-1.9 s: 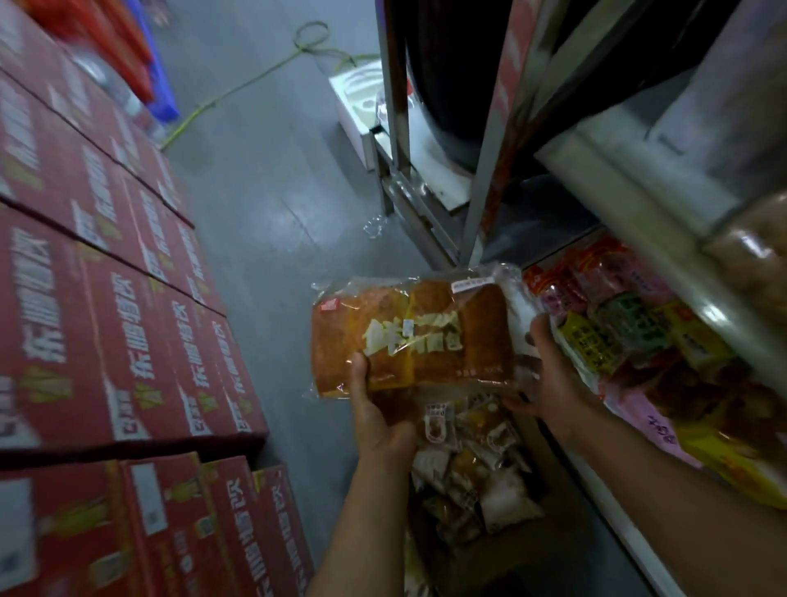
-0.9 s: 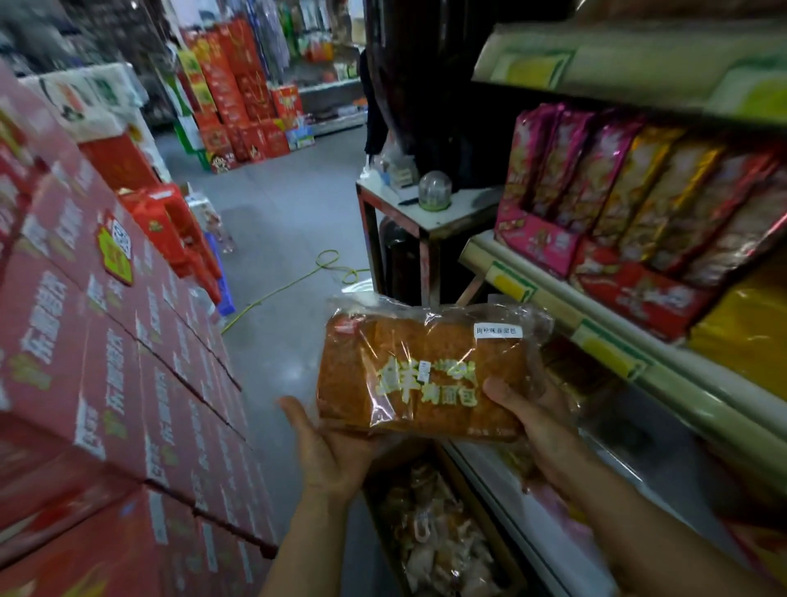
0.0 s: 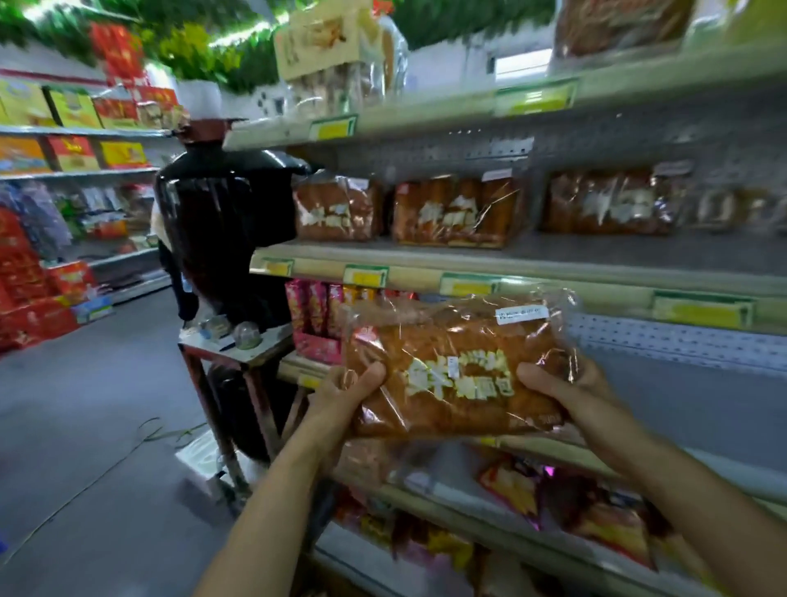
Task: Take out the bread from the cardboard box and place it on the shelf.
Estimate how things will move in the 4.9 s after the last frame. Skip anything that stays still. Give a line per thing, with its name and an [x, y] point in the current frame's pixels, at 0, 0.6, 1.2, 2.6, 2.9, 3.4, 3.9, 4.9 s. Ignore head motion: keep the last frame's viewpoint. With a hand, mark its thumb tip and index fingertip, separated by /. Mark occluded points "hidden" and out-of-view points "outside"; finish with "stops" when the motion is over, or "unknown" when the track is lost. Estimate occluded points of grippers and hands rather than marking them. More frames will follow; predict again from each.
large bread loaf in clear wrap: [457, 369] [628, 239] [612, 215] [610, 207] [580, 209] stops
left hand: [390, 368]/[378, 368] [587, 202]/[566, 232] [588, 206]/[580, 188] [589, 198]/[571, 192] [486, 276]/[490, 267] [300, 474]/[306, 471] [288, 588]/[299, 589] outside
right hand: [513, 375]/[525, 339] [748, 219]/[730, 220] [691, 192]/[687, 174] [653, 220]/[662, 201] [569, 270]/[561, 256] [382, 499]/[374, 499] [347, 576]/[345, 572] outside

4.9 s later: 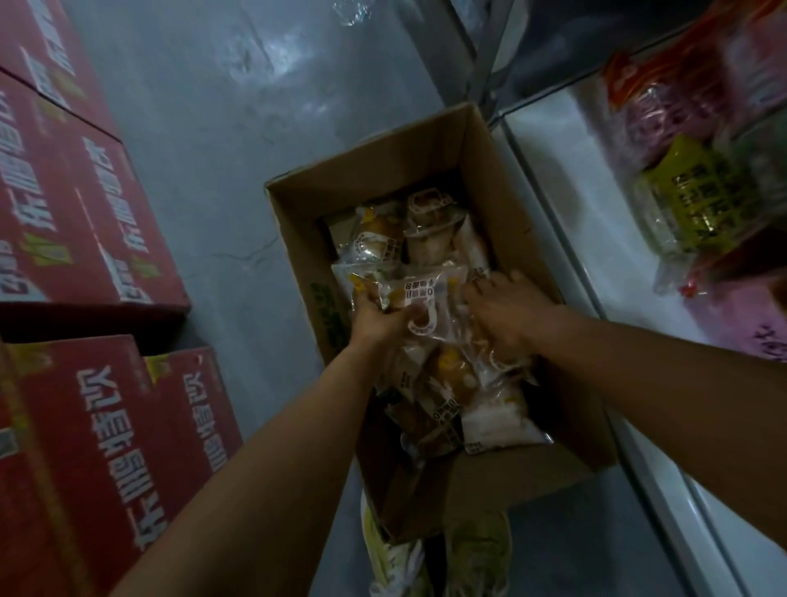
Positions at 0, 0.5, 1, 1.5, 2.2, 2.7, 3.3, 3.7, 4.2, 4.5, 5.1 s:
small wrapped bun packet: [489, 338] [501, 371] [576, 294] hidden hidden hidden hidden hidden hidden hidden hidden
small wrapped bun packet: [416, 305] [438, 320] [333, 326] hidden hidden hidden hidden hidden hidden hidden hidden
left hand: [426, 307]/[388, 293] [456, 336]/[425, 316] [354, 297]/[334, 278] unknown
right hand: [484, 349]/[459, 279] [494, 408]/[485, 358] [676, 209]/[557, 221] unknown

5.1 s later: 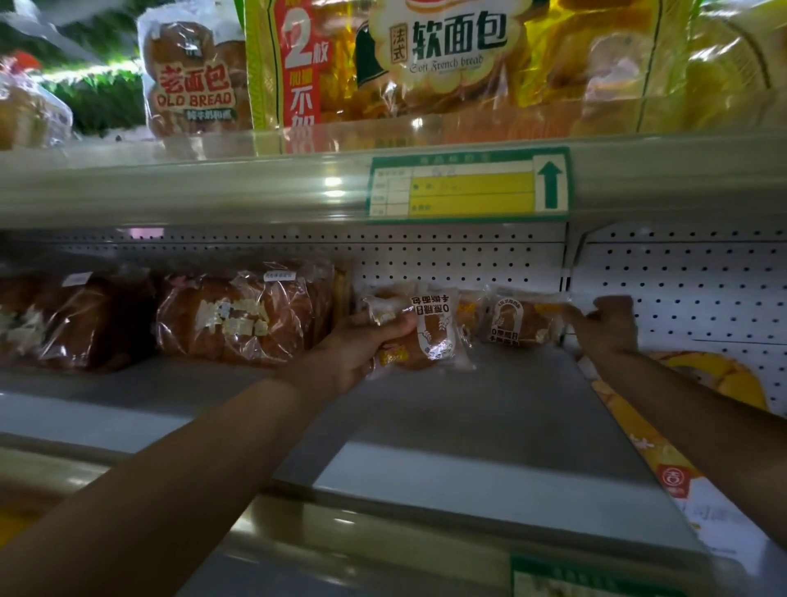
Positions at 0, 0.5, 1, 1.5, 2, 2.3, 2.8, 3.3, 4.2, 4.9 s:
small wrapped bun packet: [418, 332] [436, 322] [426, 336] [413, 326] [386, 317] [388, 316] [374, 321] [367, 325] stops
left hand: [419, 322]/[417, 317] [378, 269]/[403, 295] [413, 362]/[411, 320] [393, 334]/[375, 308] [376, 343]/[384, 336] [377, 344]/[387, 337] [321, 320]/[329, 308] outside outside outside
right hand: [555, 308]/[590, 303] [449, 319]/[442, 308] [442, 361]/[430, 320] [420, 337]/[427, 318] [395, 330]/[402, 322] [386, 335]/[403, 326] [366, 330]/[366, 328] outside outside outside

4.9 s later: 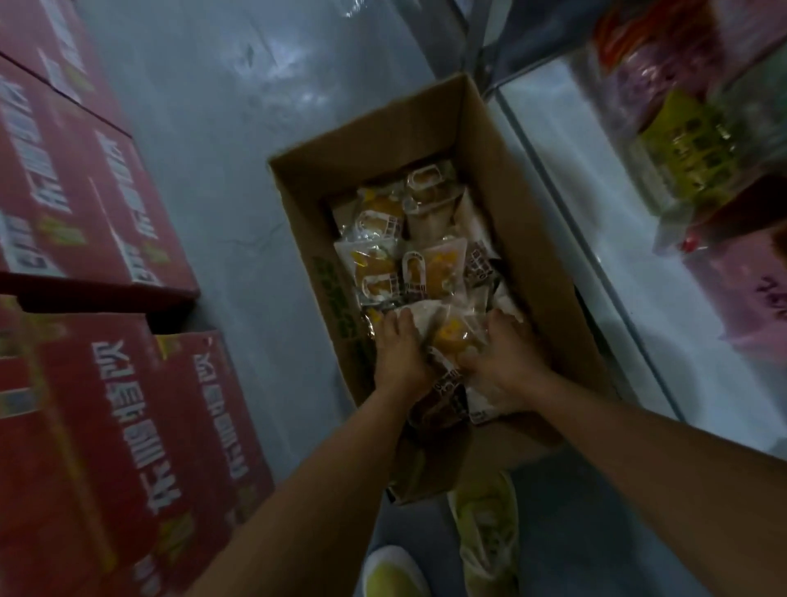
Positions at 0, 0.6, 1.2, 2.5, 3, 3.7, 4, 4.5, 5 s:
small wrapped bun packet: [400, 326] [412, 331] [290, 281] hidden hidden hidden hidden hidden hidden
left hand: [440, 354]/[405, 306] [428, 344]/[422, 303] [361, 366]/[364, 265] unknown

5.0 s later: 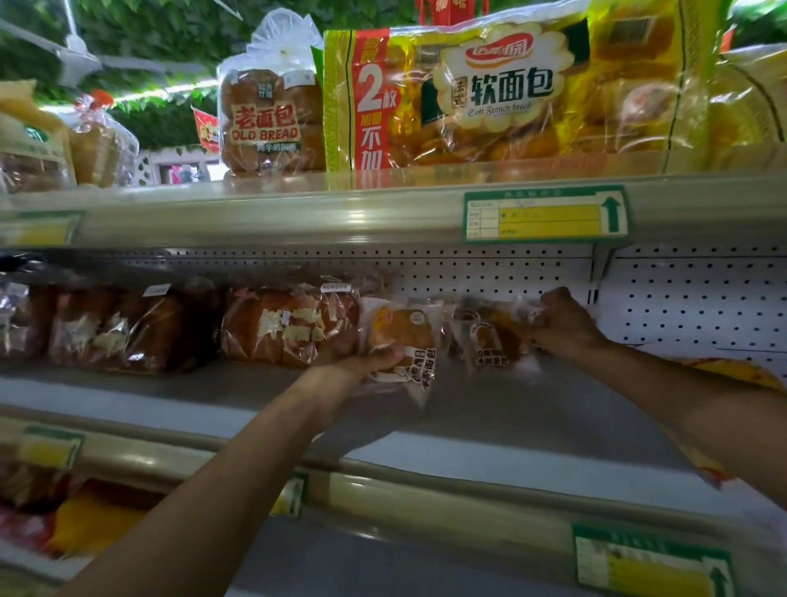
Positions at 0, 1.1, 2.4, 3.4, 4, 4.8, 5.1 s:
small wrapped bun packet: [494, 335] [612, 324] [573, 335] [356, 403] stops
small wrapped bun packet: [403, 343] [494, 338] [505, 331] hidden hidden hidden hidden
left hand: [403, 358]/[401, 340] [508, 371]/[503, 302] [506, 356]/[512, 287] [150, 374]/[160, 367] outside outside outside
right hand: [505, 330]/[536, 310] [618, 327]/[620, 322] [564, 350]/[597, 329] [220, 378]/[217, 384] outside outside outside

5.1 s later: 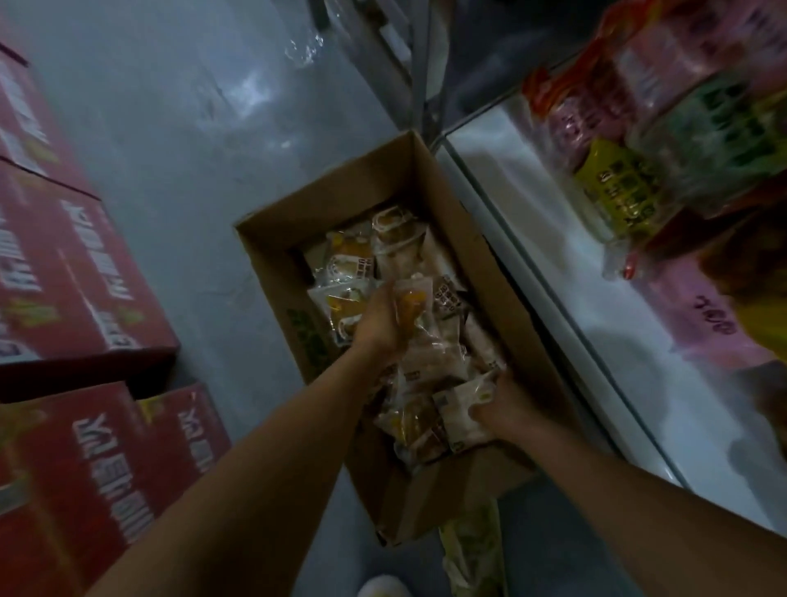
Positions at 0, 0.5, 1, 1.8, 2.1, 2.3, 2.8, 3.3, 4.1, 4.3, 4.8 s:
small wrapped bun packet: [467, 411] [469, 416] [504, 405] hidden hidden hidden hidden hidden hidden hidden hidden
small wrapped bun packet: [412, 308] [405, 321] [391, 355] hidden hidden hidden hidden hidden hidden hidden hidden
left hand: [407, 316]/[399, 279] [414, 332]/[418, 281] [417, 346]/[370, 330] unknown
right hand: [468, 411]/[493, 378] [438, 418]/[461, 386] [487, 400]/[520, 367] unknown

